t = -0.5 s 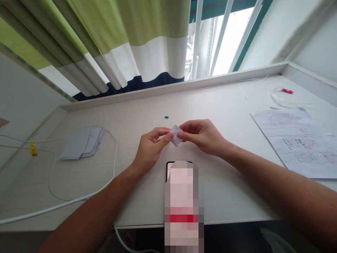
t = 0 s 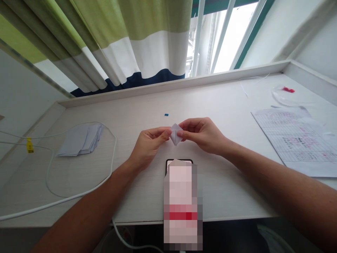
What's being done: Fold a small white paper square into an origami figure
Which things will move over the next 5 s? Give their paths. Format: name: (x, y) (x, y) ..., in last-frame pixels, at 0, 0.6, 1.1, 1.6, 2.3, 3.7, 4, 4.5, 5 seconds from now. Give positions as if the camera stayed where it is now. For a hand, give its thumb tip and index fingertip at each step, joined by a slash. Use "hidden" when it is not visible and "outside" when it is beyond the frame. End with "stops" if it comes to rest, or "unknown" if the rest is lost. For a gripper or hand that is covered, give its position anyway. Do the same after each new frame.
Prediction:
left hand: (172, 130)/(174, 129) (175, 132)/(175, 132) (175, 131)/(173, 134) (174, 130)/(167, 137) (173, 128)/(168, 137) (171, 133)/(168, 125) (169, 133)/(171, 127) (173, 138)/(174, 134) (170, 136)/(168, 133)

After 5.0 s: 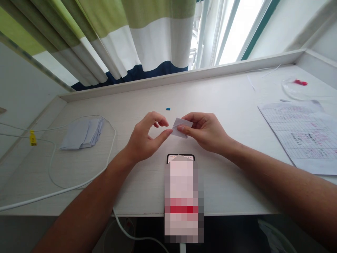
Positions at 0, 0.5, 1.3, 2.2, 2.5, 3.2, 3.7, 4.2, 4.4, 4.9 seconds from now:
small folded white paper: (181, 127) (180, 128) (180, 128) (179, 130) (177, 130) (175, 127) (171, 123) (172, 122) (175, 122) (173, 119)
left hand: (172, 130)/(170, 127) (169, 128)/(169, 128) (168, 121)/(171, 129) (178, 128)/(175, 129) (178, 127)/(174, 128) (181, 126)/(176, 129) (174, 122)/(172, 126) (173, 120)/(172, 126) (177, 122)/(171, 123) (172, 118)/(175, 122)
right hand: (176, 128)/(178, 127) (175, 128)/(178, 127) (175, 129)/(178, 128) (175, 126)/(175, 130) (175, 125)/(178, 134) (172, 123)/(179, 135) (169, 130)/(177, 139) (170, 129)/(179, 140) (178, 128)/(189, 136) (182, 123)/(175, 119)

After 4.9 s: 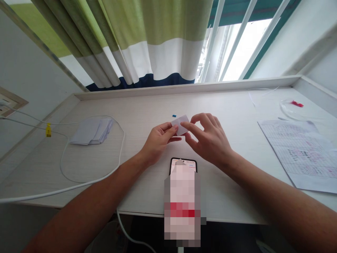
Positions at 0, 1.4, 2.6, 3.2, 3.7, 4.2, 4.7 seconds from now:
small folded white paper: (180, 125) (184, 135) (185, 138) stops
left hand: (180, 124)/(182, 128) (182, 140)/(181, 141) (184, 143)/(184, 142) (180, 135)/(182, 138) (180, 135)/(181, 138) (179, 135)/(184, 135) (178, 137)/(183, 141)
right hand: (188, 130)/(182, 126) (192, 139)/(186, 137) (188, 139)/(187, 142) (189, 137)/(187, 140) (188, 136)/(188, 139) (189, 139)/(188, 143) (186, 140)/(189, 142)

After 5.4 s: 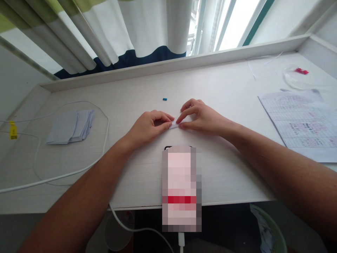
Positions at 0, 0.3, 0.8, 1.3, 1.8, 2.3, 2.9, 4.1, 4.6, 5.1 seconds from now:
small folded white paper: (174, 124) (173, 124) (174, 122) (173, 123) (175, 123) (174, 124) (173, 123) (180, 117) stops
left hand: (172, 124)/(172, 125) (171, 124)/(170, 127) (172, 124)/(169, 127) (172, 126)/(170, 127) (172, 125)/(170, 127) (171, 127)/(169, 128) (171, 127)/(168, 128) (177, 121)/(174, 113) (177, 119)/(176, 119) (180, 123)/(176, 124)
right hand: (180, 125)/(176, 125) (179, 124)/(177, 124) (177, 123)/(177, 123) (178, 124)/(178, 124) (179, 120)/(179, 122) (179, 124)/(179, 123) (179, 125)/(178, 121) (175, 121)/(174, 104) (172, 120)/(173, 116) (175, 116)/(176, 113)

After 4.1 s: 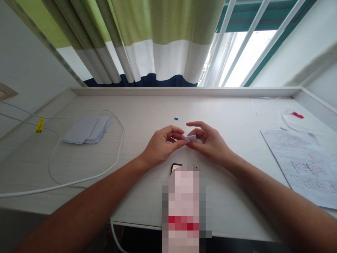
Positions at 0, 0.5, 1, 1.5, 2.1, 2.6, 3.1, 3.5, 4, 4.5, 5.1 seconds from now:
small folded white paper: (191, 138) (191, 139) (191, 141) (190, 140) (189, 138) (187, 143) (186, 145) (187, 147) (187, 138) (188, 139) (189, 132)
left hand: (188, 141)/(185, 133) (189, 140)/(186, 139) (191, 143)/(186, 144) (194, 145)/(186, 144) (190, 142)/(185, 141) (189, 139)/(188, 138) (187, 140)/(186, 140) (191, 142)/(187, 143) (188, 135)/(184, 139) (188, 136)/(184, 135) (188, 138)/(183, 131)
right hand: (185, 141)/(185, 126) (185, 140)/(185, 137) (188, 137)/(189, 134) (186, 138)/(186, 137) (186, 137)/(187, 133) (186, 138)/(191, 135) (186, 139)/(185, 137) (189, 138)/(187, 141) (186, 137)/(189, 134) (187, 137)/(192, 130) (186, 138)/(188, 135)

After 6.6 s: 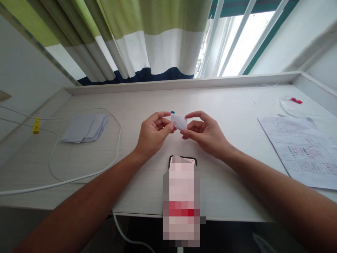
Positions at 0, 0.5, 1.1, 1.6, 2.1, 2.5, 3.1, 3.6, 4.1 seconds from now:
small folded white paper: (179, 122) (184, 127) (183, 126) (183, 123) (184, 119) (184, 119) (184, 118) (183, 121) (188, 133)
left hand: (178, 123)/(172, 114) (186, 129)/(179, 127) (184, 126)/(177, 128) (184, 126)/(182, 126) (184, 126)/(182, 123) (185, 128)/(184, 125) (187, 127)/(185, 123) (183, 127)/(184, 126) (187, 131)/(186, 133)
right hand: (180, 133)/(186, 119) (177, 135)/(179, 133) (179, 131)/(178, 133) (180, 129)/(186, 133) (184, 121)/(186, 129) (184, 124)/(185, 129) (183, 123)/(186, 131) (187, 126)/(187, 120) (186, 123)/(186, 128)

